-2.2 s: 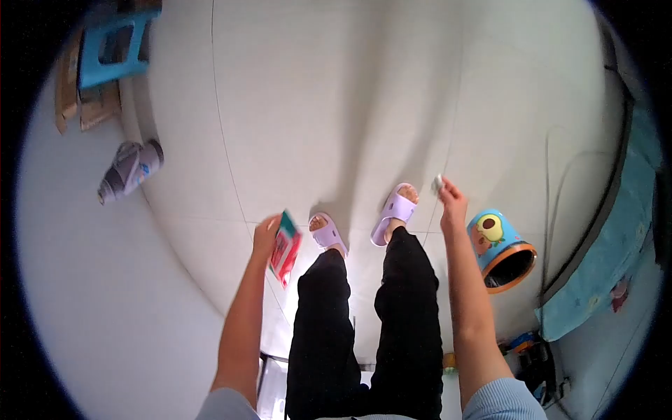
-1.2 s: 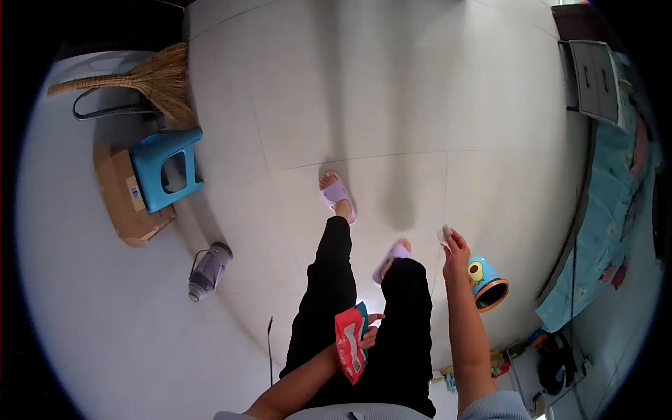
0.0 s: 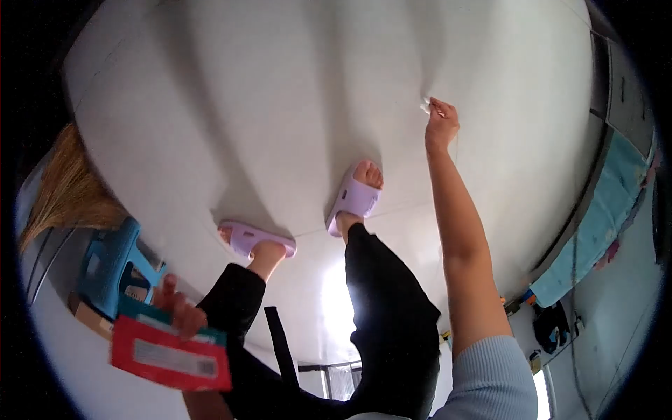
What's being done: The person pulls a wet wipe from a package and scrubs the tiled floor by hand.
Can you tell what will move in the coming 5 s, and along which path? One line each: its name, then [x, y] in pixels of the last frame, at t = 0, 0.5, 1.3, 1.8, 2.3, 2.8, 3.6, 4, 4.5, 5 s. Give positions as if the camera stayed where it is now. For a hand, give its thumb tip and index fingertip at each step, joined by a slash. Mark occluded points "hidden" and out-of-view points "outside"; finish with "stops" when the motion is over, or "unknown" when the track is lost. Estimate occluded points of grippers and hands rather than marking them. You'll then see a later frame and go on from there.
red and teal wet wipes package: [171, 346] [112, 292] [213, 155] [310, 41] [310, 40] [310, 40] [310, 40] [279, 45] [299, 40] [307, 38]
crumpled white wet wipe: [426, 105] [485, 41] [519, 79] [531, 96] [540, 99] [536, 86] [509, 117] [486, 105] [457, 87] [557, 95]
left hand: [156, 293]/[173, 285] [285, 251]/[281, 251] [233, 104]/[236, 84] [329, 24]/outside [328, 26]/outside [329, 26]/outside [333, 28]/outside [300, 29]/outside [322, 24]/outside [333, 26]/[321, 2]
right hand: [430, 108]/[429, 102] [482, 43]/[482, 39] [452, 26]/[447, 23] [531, 97]/[530, 95] [542, 100]/[538, 96] [530, 86]/[530, 84] [515, 130]/[513, 124] [485, 114]/[488, 110] [469, 99]/[465, 95] [552, 94]/[555, 94]

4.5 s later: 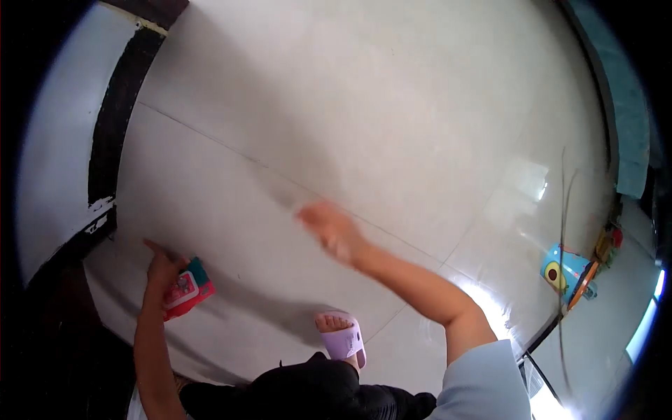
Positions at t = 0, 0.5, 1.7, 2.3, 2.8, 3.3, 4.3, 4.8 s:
red and teal wet wipes package: [184, 289] [183, 289] [181, 289] [183, 289] [212, 329] [238, 403] [233, 360] [228, 363]
crumpled white wet wipe: [295, 208] [445, 1] [144, 97] [145, 186] [159, 251] [173, 249] [210, 243] [253, 305]
left hand: [183, 260]/[144, 238] [185, 262]/[166, 246] [183, 265]/[143, 245] [185, 265]/[142, 246] [196, 305]/[164, 290] [224, 388]/[210, 379] [222, 342]/[193, 339] [218, 349]/[190, 345]
right hand: [323, 200]/[318, 195] [439, 7]/[442, 2] [162, 100]/[154, 97] [140, 209]/[130, 207] [156, 237]/[152, 237] [163, 263]/[161, 251] [215, 249]/[210, 243] [261, 308]/[255, 304]

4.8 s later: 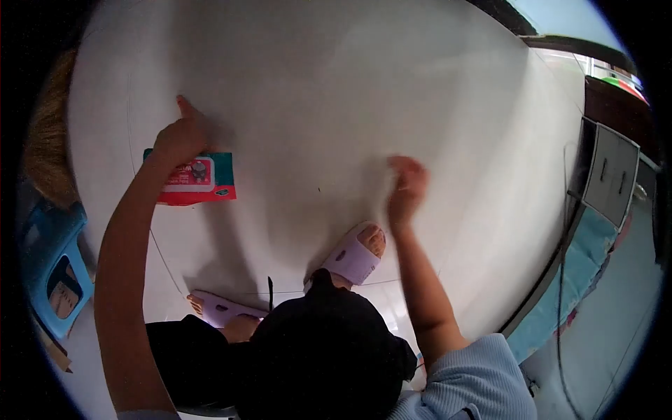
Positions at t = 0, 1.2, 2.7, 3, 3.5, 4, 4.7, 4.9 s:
red and teal wet wipes package: [190, 176] [180, 173] [180, 176] [178, 174] [147, 201] [147, 278] [148, 261] [148, 262]
crumpled white wet wipe: [390, 163] hidden outside [351, 5] [229, 79] [216, 130] [188, 96] [206, 197]
left hand: [209, 146]/[180, 100] [180, 141]/[177, 95] [184, 145]/[179, 98] [183, 147]/[180, 98] [151, 172]/[157, 126] [136, 256]/[121, 229] [138, 240]/[115, 220] [138, 241]/[115, 221]
right hand: [399, 174]/[394, 166] [306, 148]/[305, 143] outside [260, 75]/[250, 56] [242, 120]/[232, 93] [231, 162]/[220, 142] [205, 130]/[195, 107] [222, 170]/[208, 152]

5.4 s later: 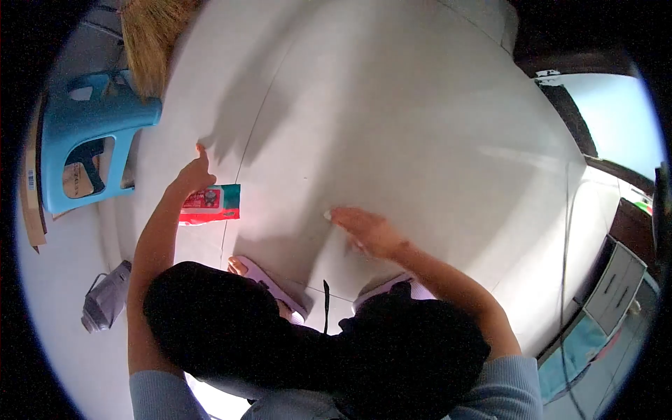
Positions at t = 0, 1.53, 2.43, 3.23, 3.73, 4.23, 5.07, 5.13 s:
red and teal wet wipes package: [207, 204] [205, 202] [210, 203] [211, 203] [196, 233] [167, 183] [162, 185] [161, 183]
crumpled white wet wipe: [329, 215] hidden [422, 187] [345, 233] [306, 150] [267, 66] [273, 156] [273, 162]
left hand: [211, 177]/[195, 143] [210, 178]/[196, 143] [212, 176]/[200, 142] [212, 177]/[199, 140] [189, 206]/[178, 176] [179, 166]/[175, 138] [179, 168]/[165, 126] [178, 166]/[163, 124]
right hand: [360, 205]/[349, 184] [347, 221]/[344, 202] [427, 194]/[426, 185] [357, 240]/[352, 233] [371, 51]/[375, 52] [268, 67]/[274, 63] [293, 119]/[298, 111] [278, 176]/[280, 167]

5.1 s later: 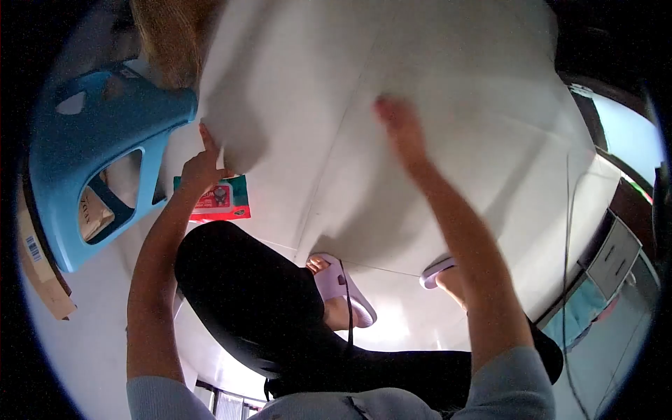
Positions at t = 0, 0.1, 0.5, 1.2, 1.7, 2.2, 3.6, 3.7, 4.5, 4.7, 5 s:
crumpled white wet wipe: [352, 155] [352, 161] [423, 66] [373, 150] [385, 177] [383, 187] [462, 75] [442, 100] [293, 158] [310, 137] [275, 120]
left hand: [230, 174]/[202, 127] [232, 173]/[201, 126] [229, 173]/[201, 127] [227, 173]/[200, 128] [231, 174]/[198, 128] [227, 173]/[200, 128] [229, 172]/[199, 128] [228, 172]/[199, 127] [226, 172]/[198, 130] [229, 166]/[212, 148] [229, 169]/[196, 130]
right hand: [379, 120]/[380, 110] [361, 175]/[359, 165] [429, 74]/[429, 67] [380, 157]/[379, 148] [392, 192]/[389, 181] [397, 189]/[393, 182] [466, 90]/[462, 84] [450, 108]/[447, 101] [299, 172]/[300, 163] [323, 144]/[321, 134] [279, 136]/[285, 124]

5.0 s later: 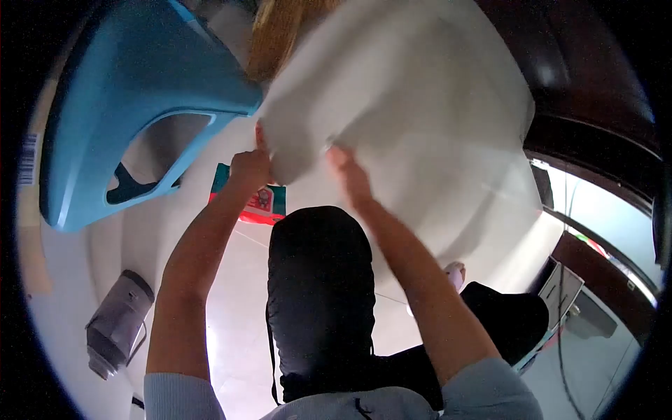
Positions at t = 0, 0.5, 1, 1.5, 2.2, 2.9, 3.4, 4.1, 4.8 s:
red and teal wet wipes package: [250, 197] [248, 199] [249, 199] [249, 201] [258, 193] [282, 162] [363, 87] stops
crumpled white wet wipe: [329, 146] [391, 35] [315, 123] [339, 159] [398, 68] [489, 40] [477, 27] outside [435, 10]
left hand: [273, 176]/[255, 127] [269, 176]/[253, 126] [267, 177]/[254, 126] [262, 177]/[256, 134] [275, 180]/[257, 131] [294, 140]/[275, 103] [374, 69]/[349, 26] [373, 70]/[346, 32] [375, 69]/[344, 29]
right hand: [331, 161]/[333, 152] [392, 39]/[389, 33] [334, 111]/[321, 109] [349, 142]/[340, 143] [416, 63]/[406, 59] [480, 46]/[479, 37] [482, 31]/[480, 25] outside [437, 25]/[431, 15]

